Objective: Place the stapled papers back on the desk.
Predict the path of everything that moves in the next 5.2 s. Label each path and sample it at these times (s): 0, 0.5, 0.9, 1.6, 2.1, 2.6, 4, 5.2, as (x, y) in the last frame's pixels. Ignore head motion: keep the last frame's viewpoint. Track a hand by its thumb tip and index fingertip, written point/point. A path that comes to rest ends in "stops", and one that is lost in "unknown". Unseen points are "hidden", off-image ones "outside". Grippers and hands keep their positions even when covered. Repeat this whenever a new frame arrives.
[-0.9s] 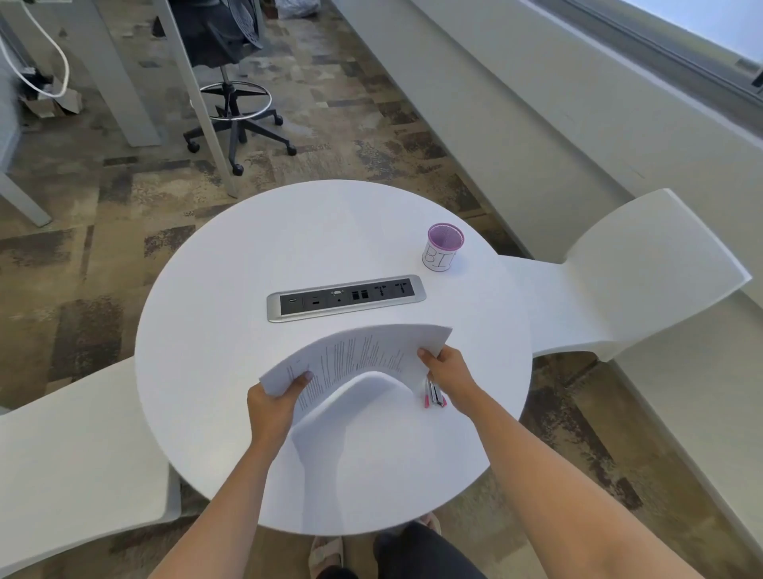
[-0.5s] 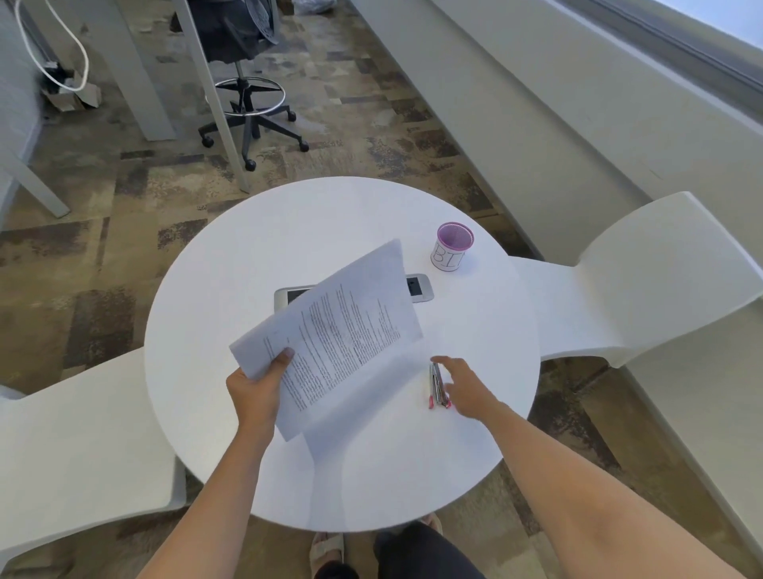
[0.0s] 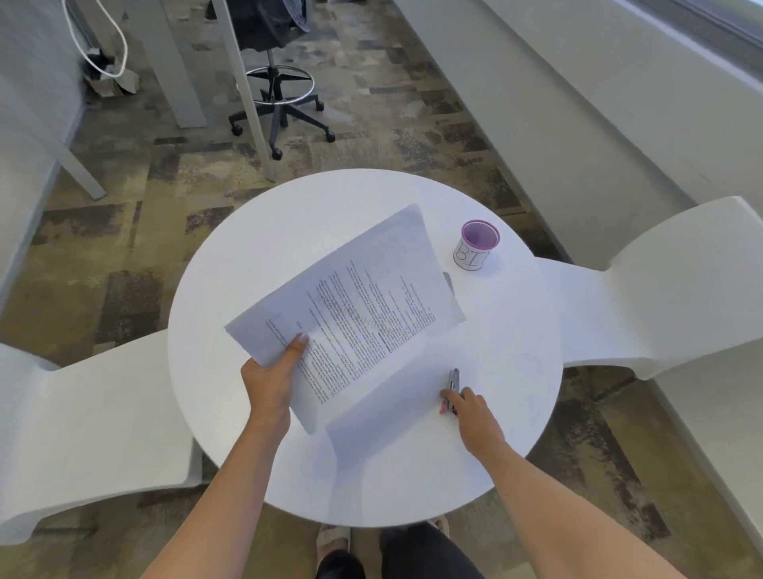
stack of printed white papers: (351, 318) (355, 299) (365, 276) (431, 266) (444, 276) (451, 274) (431, 276) (354, 343)
small pink and silver stapler: (452, 393) (429, 421) (393, 417) (385, 453) (387, 452) (392, 441) (458, 392) (468, 376)
left hand: (306, 336)/(294, 330) (309, 327)/(298, 322) (314, 306)/(299, 298) (357, 300)/(342, 282) (368, 312)/(355, 292) (375, 311)/(358, 289) (364, 302)/(345, 287) (321, 332)/(308, 337)
right hand: (473, 418)/(444, 394) (425, 423)/(435, 423) (384, 421)/(390, 410) (363, 437)/(370, 410) (365, 430)/(371, 406) (372, 422)/(373, 403) (461, 364)/(441, 363) (480, 395)/(482, 379)

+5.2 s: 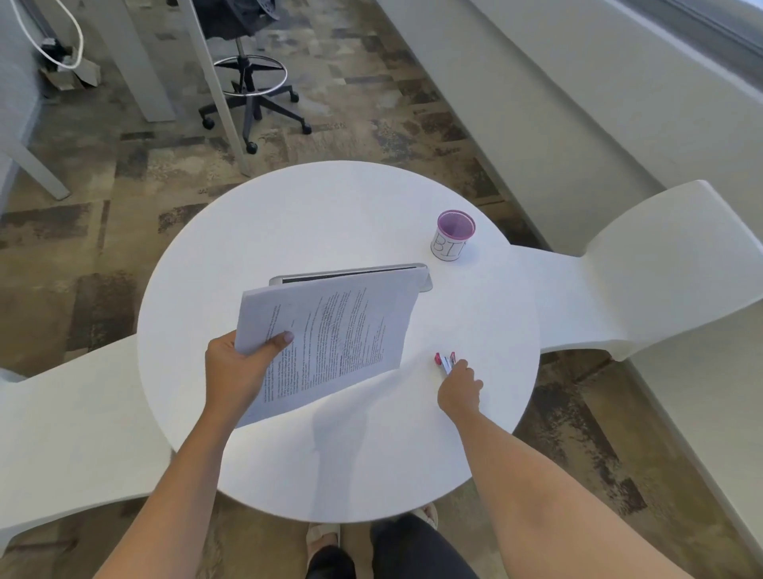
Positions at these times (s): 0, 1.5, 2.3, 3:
stack of printed white papers: (327, 339) (360, 361) (365, 384) (356, 377)
left hand: (291, 330)/(277, 336) (299, 323)/(293, 319) (313, 422)/(305, 390) (318, 426)/(301, 390)
right hand: (460, 385)/(461, 368) (446, 350)/(434, 356) (426, 401)/(424, 394) (403, 432)/(413, 406)

